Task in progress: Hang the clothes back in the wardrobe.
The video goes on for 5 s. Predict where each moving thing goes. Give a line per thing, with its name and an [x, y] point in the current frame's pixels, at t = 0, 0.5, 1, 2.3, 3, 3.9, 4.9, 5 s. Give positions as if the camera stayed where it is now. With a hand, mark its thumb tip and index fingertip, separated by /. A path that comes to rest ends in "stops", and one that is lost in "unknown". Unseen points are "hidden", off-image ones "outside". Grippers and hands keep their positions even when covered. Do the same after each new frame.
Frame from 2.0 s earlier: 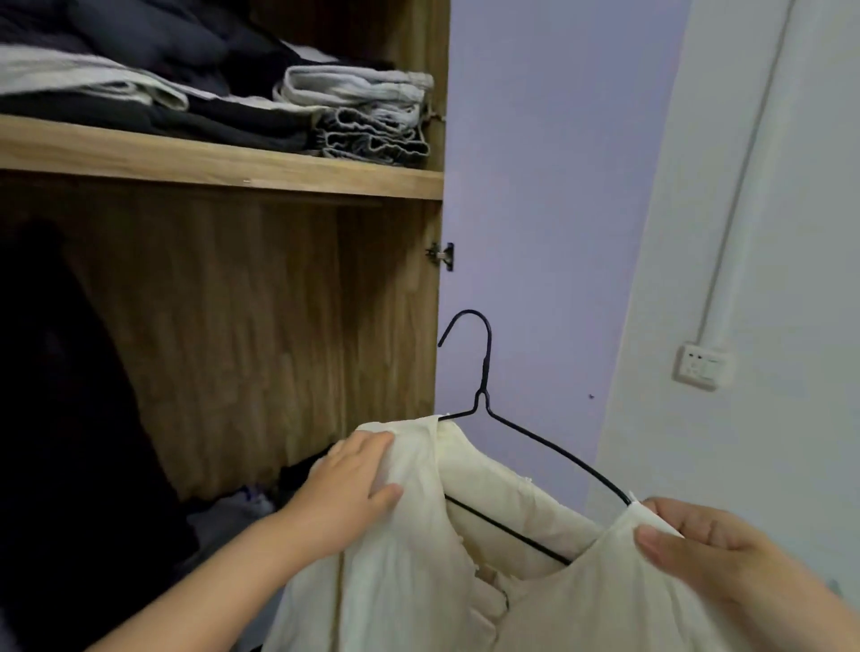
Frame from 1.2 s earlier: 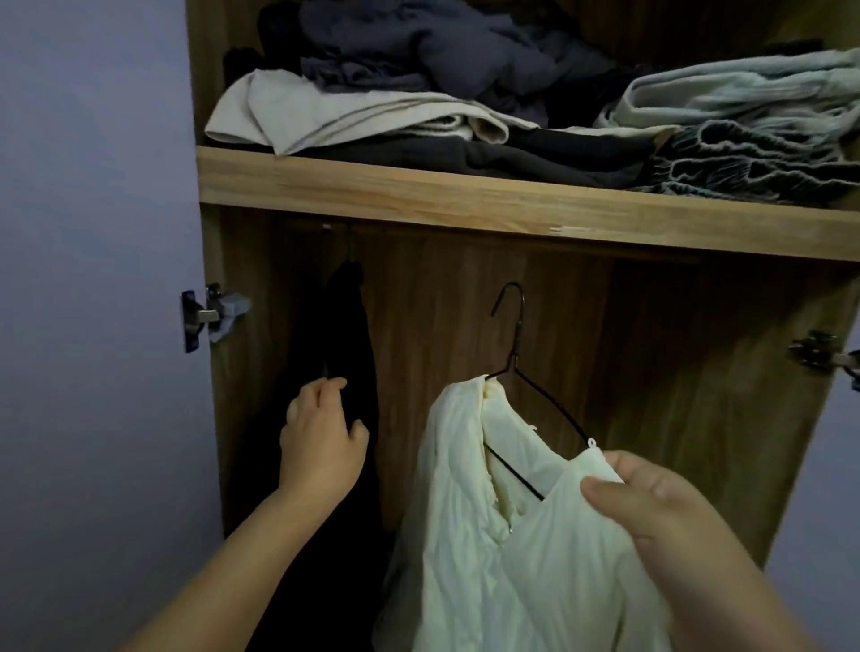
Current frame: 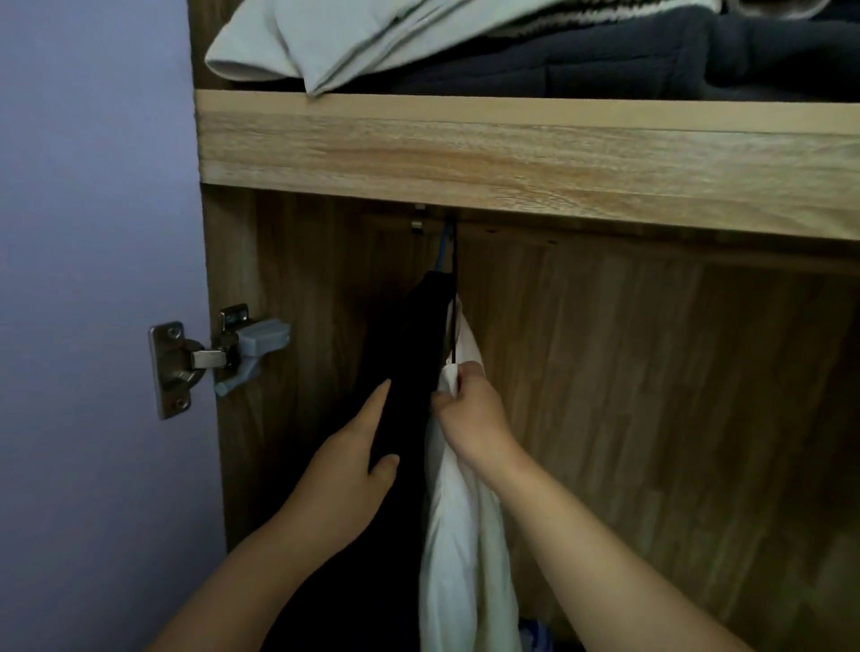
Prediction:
white shirt on black hanger: [464, 518] [447, 578] outside hidden hidden hidden hidden hidden
left hand: [402, 446]/[396, 363] [424, 454]/[399, 382] outside/[461, 558] unknown
right hand: [436, 386]/[442, 380] [467, 584]/[470, 547] outside unknown

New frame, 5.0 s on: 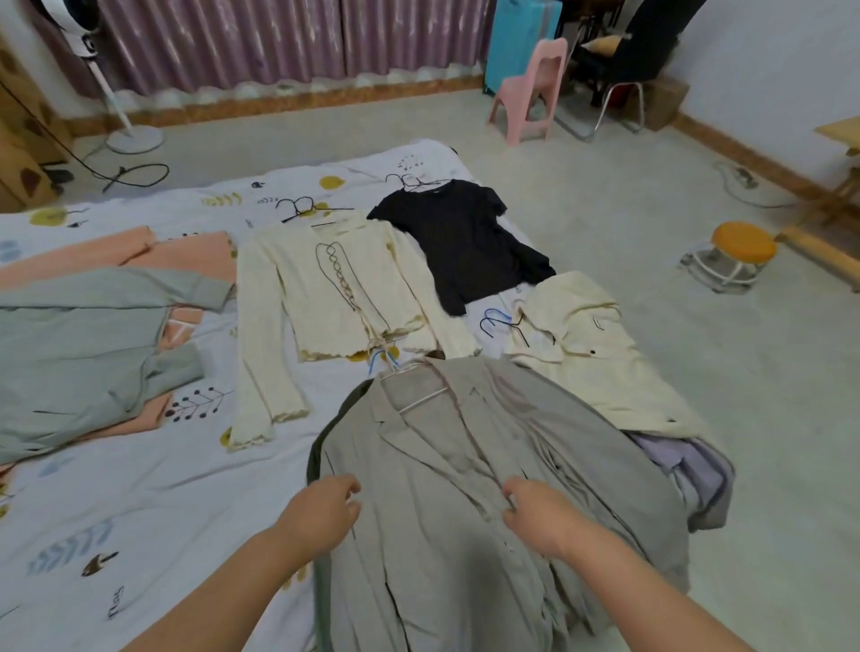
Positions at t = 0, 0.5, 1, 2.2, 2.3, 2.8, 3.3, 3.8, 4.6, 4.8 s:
grey blazer on white hanger: [484, 511] [484, 511] [443, 476] [487, 551] [494, 606] outside hidden hidden hidden hidden
dark striped shirt on pink hanger: [327, 430] [327, 430] [433, 362] [570, 389] [609, 426] outside hidden hidden hidden hidden
left hand: [359, 492]/[360, 477] [361, 406]/[351, 396] [381, 413]/[367, 409] [382, 557]/[374, 544] [377, 627]/[376, 597] unknown
right hand: [506, 506]/[503, 491] [419, 386]/[425, 366] [408, 393]/[403, 363] [472, 440]/[469, 435] [491, 483]/[490, 480] unknown

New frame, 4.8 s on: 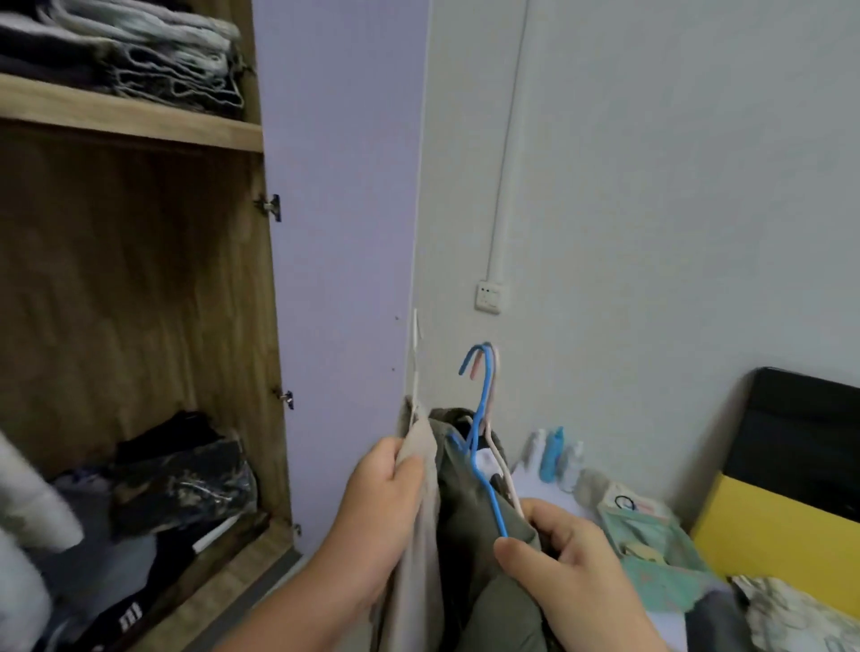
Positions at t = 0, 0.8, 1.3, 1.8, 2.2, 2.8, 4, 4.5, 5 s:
grey blazer on white hanger: [414, 551] [276, 439] [237, 405] [164, 383] [130, 354] [76, 307] outside outside outside
green shirt on blue hanger: [484, 565] [309, 459] [262, 407] [190, 385] [159, 326] [107, 283] [55, 288] [37, 282] outside
dark striped shirt on pink hanger: [470, 433] [311, 373] [284, 390] [203, 345] [181, 340] [137, 296] [91, 271] [71, 272] [52, 282]
left hand: [414, 456]/[425, 474] [287, 371]/[291, 372] [252, 330]/[258, 330] [179, 314]/[175, 309] [133, 266]/[122, 257] [85, 244]/[82, 236] outside [9, 209]/[16, 209] outside
right hand: [491, 551]/[477, 546] [284, 381]/[271, 398] [281, 378]/[258, 362] [189, 333]/[161, 320] [123, 322]/[127, 299] [101, 278]/[87, 259] [48, 237]/[35, 219] [24, 214]/[3, 204] outside

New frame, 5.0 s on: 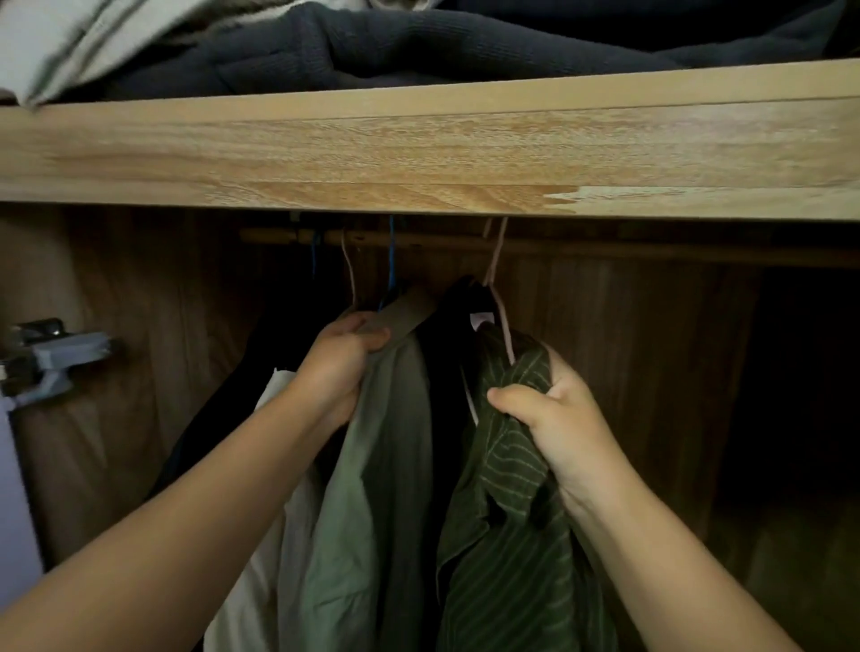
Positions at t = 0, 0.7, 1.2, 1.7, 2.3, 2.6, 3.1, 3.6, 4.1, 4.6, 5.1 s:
green shirt on blue hanger: [370, 511] [354, 510] outside outside outside outside hidden hidden hidden hidden hidden
dark striped shirt on pink hanger: [517, 538] [442, 520] [427, 611] [427, 611] [427, 611] [427, 611] hidden hidden hidden hidden hidden
left hand: [390, 336]/[404, 316] [380, 343]/[376, 324] [357, 451]/[359, 410] outside unknown
right hand: [484, 392]/[482, 349] [383, 374]/[403, 342] [453, 538]/[447, 511] outside outside unknown

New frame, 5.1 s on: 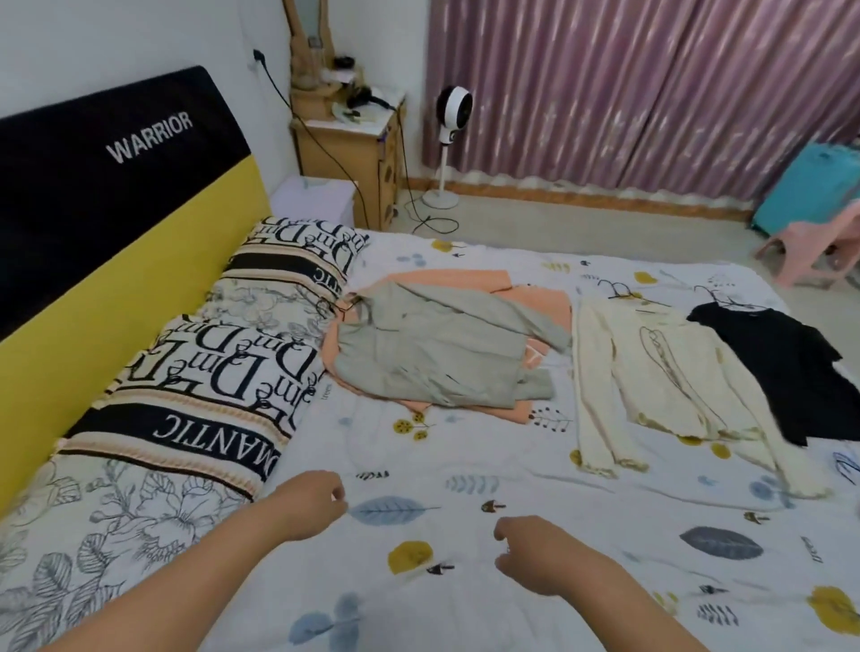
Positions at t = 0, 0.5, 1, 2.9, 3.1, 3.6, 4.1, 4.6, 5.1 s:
pale green zip jacket on black hanger: [443, 347] [443, 347] [443, 347] [474, 341] [505, 368] outside hidden hidden hidden
peach shirt on mint hanger: [477, 285] [477, 285] [477, 285] [469, 293] [539, 304] outside hidden hidden hidden
left hand: [348, 495]/[344, 490] [332, 390]/[329, 380] [347, 353]/[327, 335] [298, 263]/[332, 229] [363, 240]/[392, 208] [816, 422]/outside unknown
right hand: [499, 544]/[498, 531] [417, 408]/[425, 403] [394, 393]/[407, 371] [535, 257]/[552, 266] [593, 288]/[620, 315] unknown

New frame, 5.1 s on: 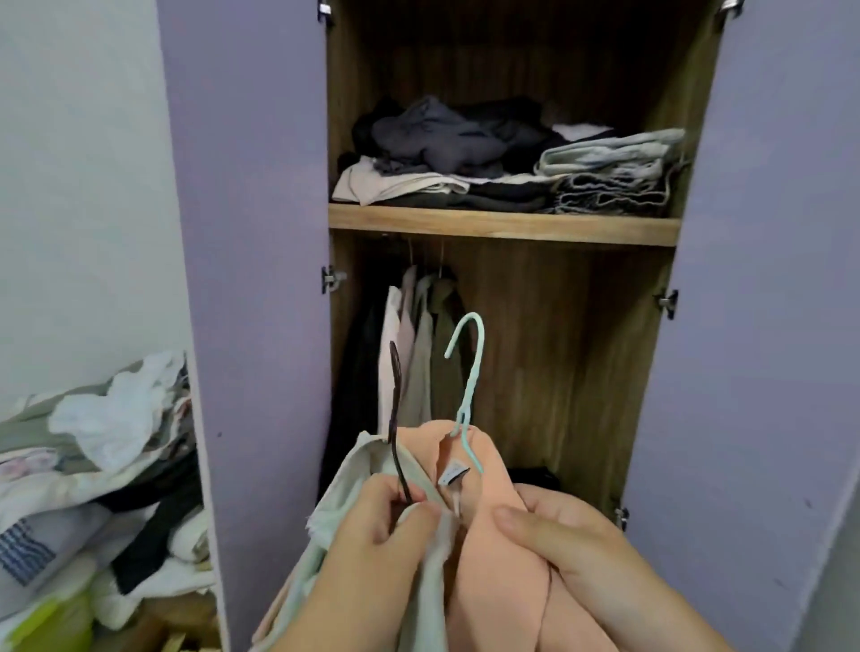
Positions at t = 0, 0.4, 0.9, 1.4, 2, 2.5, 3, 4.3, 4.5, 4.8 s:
pale green zip jacket on black hanger: [370, 565] [528, 481] [506, 402] [469, 356] [466, 343] [447, 347] [450, 355] [450, 355] hidden hidden
peach shirt on mint hanger: [497, 565] [591, 476] [568, 395] [526, 354] [500, 325] [479, 333] [469, 350] [469, 350] hidden hidden
left hand: [426, 498]/[426, 505] [560, 438]/[554, 414] [514, 344]/[530, 341] [486, 286]/[493, 285] [463, 263]/[466, 266] [449, 271]/[444, 267] [439, 298]/[441, 292] [215, 636]/[191, 649] outside outside
right hand: [464, 539]/[453, 526] [612, 500]/[560, 447] [567, 403]/[560, 374] [528, 335]/[526, 317] [493, 287]/[492, 274] [467, 293]/[460, 288] [474, 322]/[473, 320] [321, 547]/[316, 546] [192, 645]/[177, 638] outside

